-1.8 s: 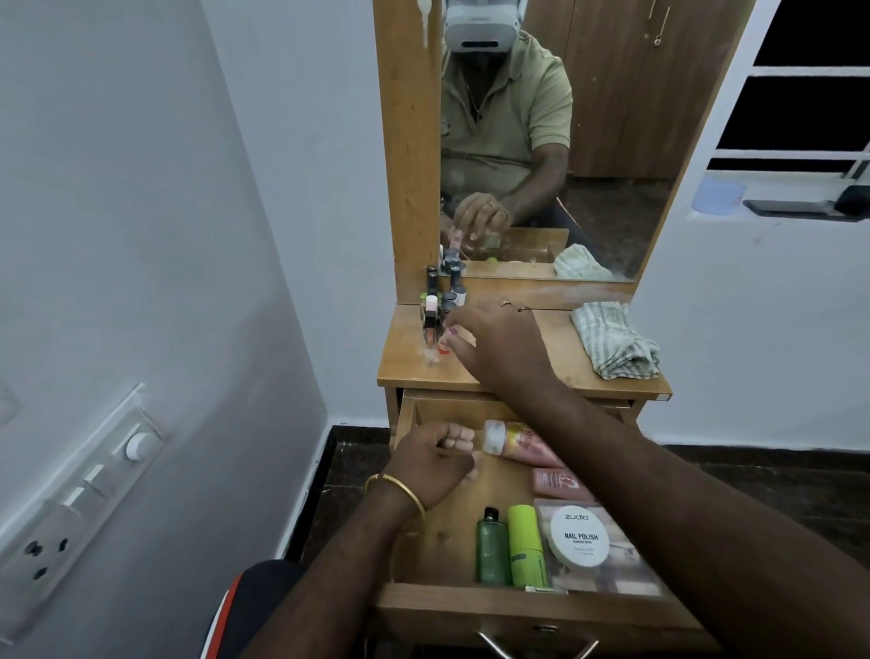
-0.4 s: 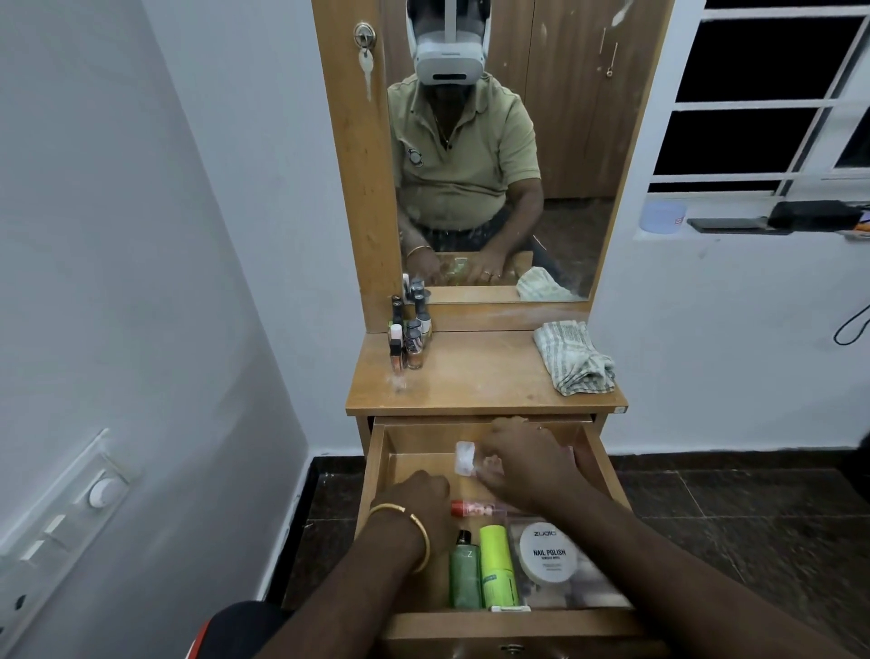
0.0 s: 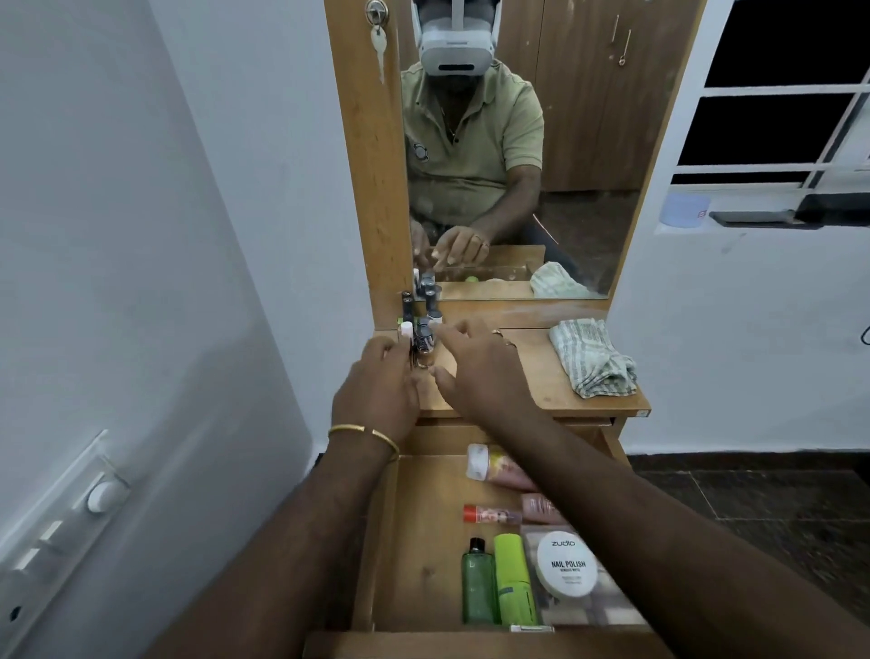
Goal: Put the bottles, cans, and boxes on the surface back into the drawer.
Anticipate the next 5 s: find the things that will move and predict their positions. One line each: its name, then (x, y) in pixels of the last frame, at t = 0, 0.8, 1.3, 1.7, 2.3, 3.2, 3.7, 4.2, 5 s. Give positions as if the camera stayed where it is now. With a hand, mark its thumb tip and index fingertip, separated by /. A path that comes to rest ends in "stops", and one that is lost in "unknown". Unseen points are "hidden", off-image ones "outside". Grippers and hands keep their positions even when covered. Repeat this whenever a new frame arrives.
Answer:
reddish nail polish with black cap: (407, 358) (409, 356) (412, 478) (396, 600) (390, 605) (381, 612) stops
nail polish with wide dark cap: (424, 349) (424, 350) (436, 469) (423, 586) (402, 605) stops
white-capped nail polish: (406, 334) (406, 334) (406, 334) (406, 334) (406, 334) (406, 334) (408, 342) (405, 405) (391, 573)
gold nail polish with dark cap: (424, 339) (424, 339) (424, 339) (424, 339) (424, 339) (424, 339) (422, 340) (433, 393) (417, 577)
left hand: (414, 373)/(409, 338) (406, 359)/(405, 346) (412, 485)/(406, 472) (395, 608)/(398, 595) (370, 604)/(370, 536) (408, 381)/(407, 345) (403, 339)/(404, 327) (401, 406)/(407, 401) (393, 576)/(395, 558)
right hand: (434, 368)/(433, 324) (420, 354)/(431, 340) (426, 484)/(437, 464) (423, 608)/(425, 579) (402, 626)/(395, 606) (437, 380)/(444, 337) (426, 346)/(423, 320) (427, 399)/(427, 384) (417, 607)/(408, 574)

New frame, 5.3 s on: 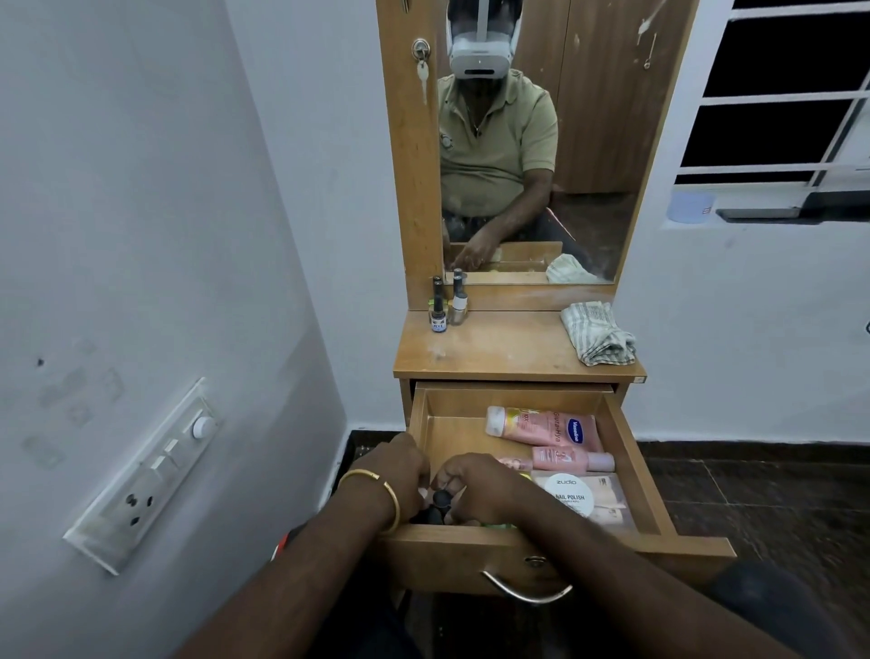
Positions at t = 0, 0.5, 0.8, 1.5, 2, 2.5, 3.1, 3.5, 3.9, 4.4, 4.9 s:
blue nail polish with black cap: (438, 317) (438, 317) (438, 317) (439, 310) (447, 335) (427, 464) (431, 473) (430, 476) (423, 486) stops
silver nail polish with dark cap: (458, 307) (458, 307) (458, 307) (460, 309) (467, 328) (453, 461) (443, 481) stops
left hand: (424, 492)/(424, 485) (431, 451)/(429, 445) (442, 355)/(437, 330) (439, 315)/(438, 299) (450, 331)/(448, 325) (426, 451)/(430, 446) (414, 498)/(425, 473) (414, 488)/(427, 474) (423, 432)/(431, 424) (390, 354)/(384, 344) (365, 346)/(400, 348)
right hand: (450, 524)/(438, 495) (470, 476)/(447, 442) (472, 340)/(477, 318) (457, 310)/(462, 305) (461, 334)/(465, 312) (456, 467)/(443, 431) (456, 488)/(433, 463) (457, 500)/(435, 469) (460, 504)/(439, 472) (460, 351)/(458, 330) (428, 304)/(431, 285)

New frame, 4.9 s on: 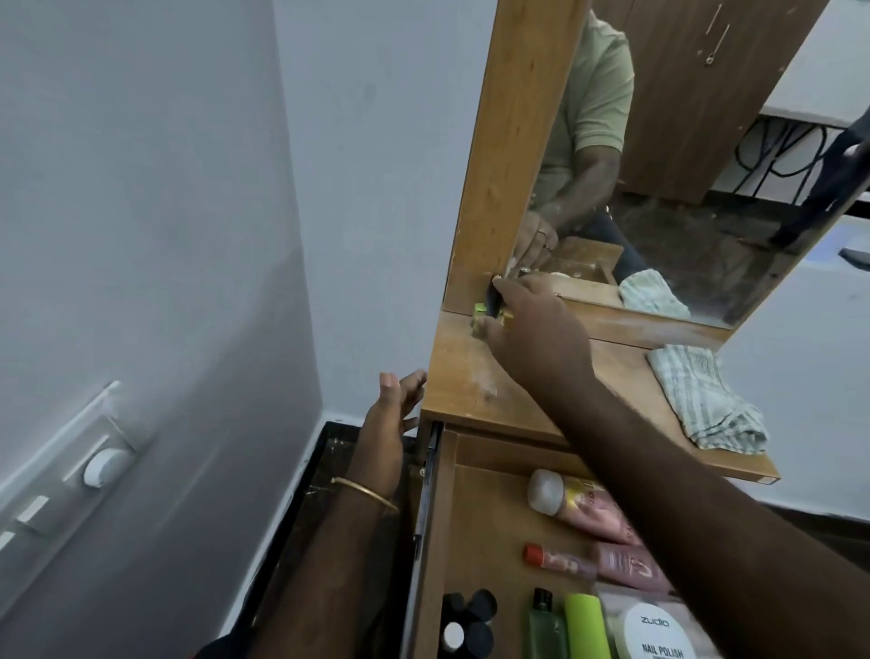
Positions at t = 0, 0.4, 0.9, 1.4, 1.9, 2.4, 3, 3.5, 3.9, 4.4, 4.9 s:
olive nail polish with tall black cap: (485, 318) (489, 400) (463, 569) (461, 582) stops
orange-yellow nail polish: (516, 310) (516, 310) (516, 310) (516, 310) (516, 310) (516, 312) (509, 362) (488, 506) (464, 547) (460, 555) (464, 549)
left hand: (391, 369)/(432, 368) (426, 392)/(438, 380) stops
right hand: (486, 315)/(495, 286) (503, 388)/(504, 360) (466, 563)/(460, 544) (458, 580)/(451, 560) (497, 470)/(493, 447) (518, 321)/(533, 266) (522, 349)/(522, 332) (497, 506)/(492, 483) (463, 540)/(454, 532) (462, 539)/(454, 547) (490, 343)/(510, 293)

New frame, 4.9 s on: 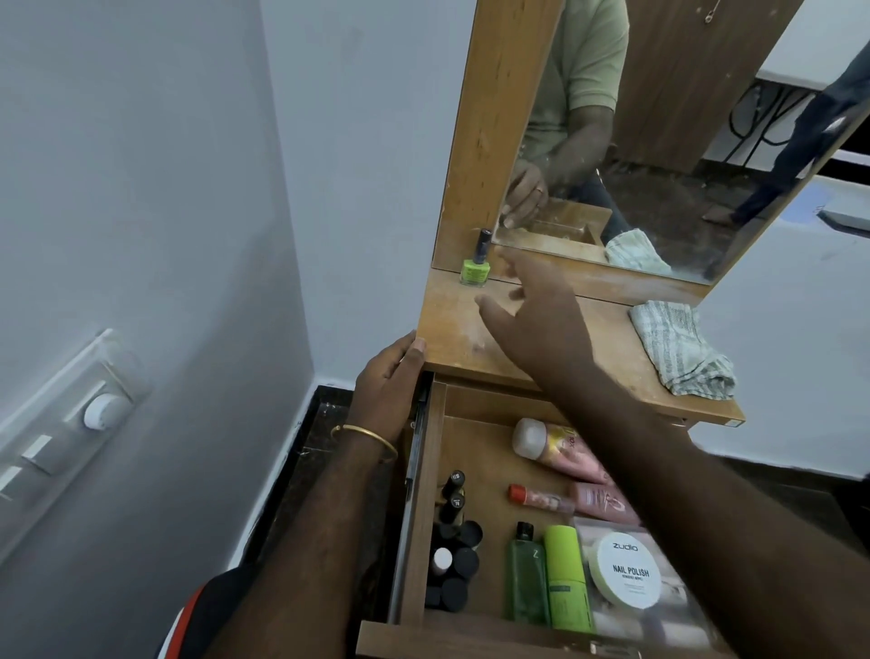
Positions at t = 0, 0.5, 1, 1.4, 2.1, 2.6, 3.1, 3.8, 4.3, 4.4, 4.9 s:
lime green nail polish: (477, 264) (474, 267) (474, 402) (453, 461) (452, 467) (452, 467) hidden hidden hidden hidden hidden
round white Zudio tub: (627, 569) (627, 569) (627, 569) (627, 569) (627, 569) (627, 569) (648, 578) (640, 578) (657, 577) (661, 577) (677, 576)
wooden drawer with metal handle: (571, 543) (571, 543) (571, 543) (571, 543) (571, 543) (571, 543) (571, 543) (571, 543) (571, 543) (571, 543) (593, 566)
left hand: (418, 338)/(420, 331) (420, 338)/(422, 330) (420, 340)/(421, 330) (419, 340)/(417, 329) (420, 341)/(419, 330) (509, 355)/(514, 343) (566, 511)/(561, 497) (566, 511)/(563, 499) (626, 554)/(604, 531) (649, 573)/(618, 531) outside/(589, 478)
right hand: (479, 294)/(499, 245) (478, 254)/(484, 249) (489, 390)/(488, 367) (459, 447)/(459, 447) (459, 430)/(463, 463) (605, 473)/(596, 457) (623, 571)/(623, 509) (614, 576)/(610, 521) (666, 615)/(660, 559) (673, 618)/(666, 562) outside/(680, 553)

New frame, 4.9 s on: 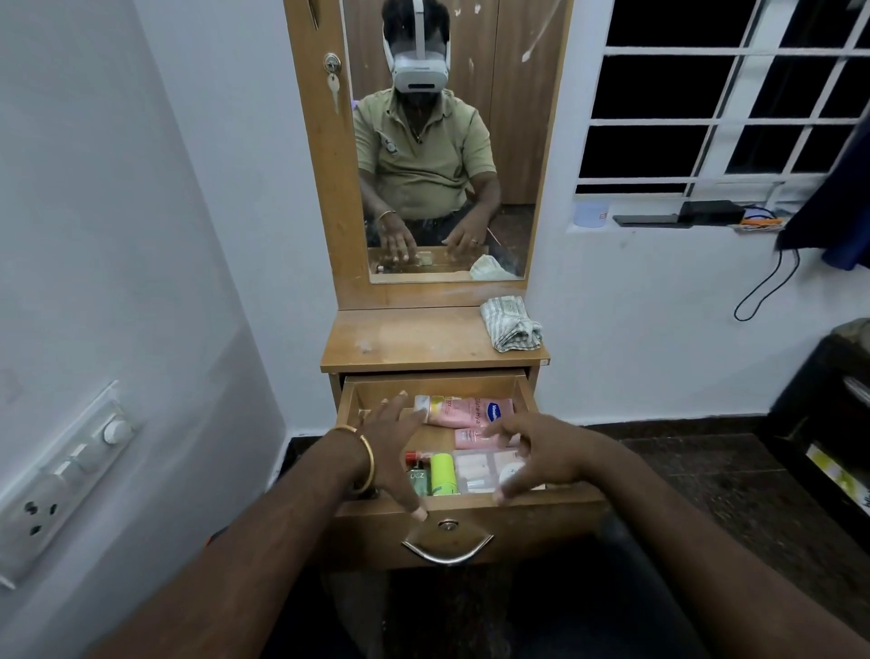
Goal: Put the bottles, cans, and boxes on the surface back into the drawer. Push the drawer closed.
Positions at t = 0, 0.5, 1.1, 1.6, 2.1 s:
wooden drawer with metal handle: (443, 463) (442, 441) (440, 400) (437, 392) (437, 387)
left hand: (420, 514)/(427, 406) (420, 484)/(427, 380) (422, 403)/(416, 350) (421, 367)/(411, 364) (397, 398)/(402, 378)
right hand: (494, 495)/(483, 434) (492, 480)/(468, 411) (481, 402)/(455, 352) (484, 369)/(467, 367) (483, 387)/(469, 372)

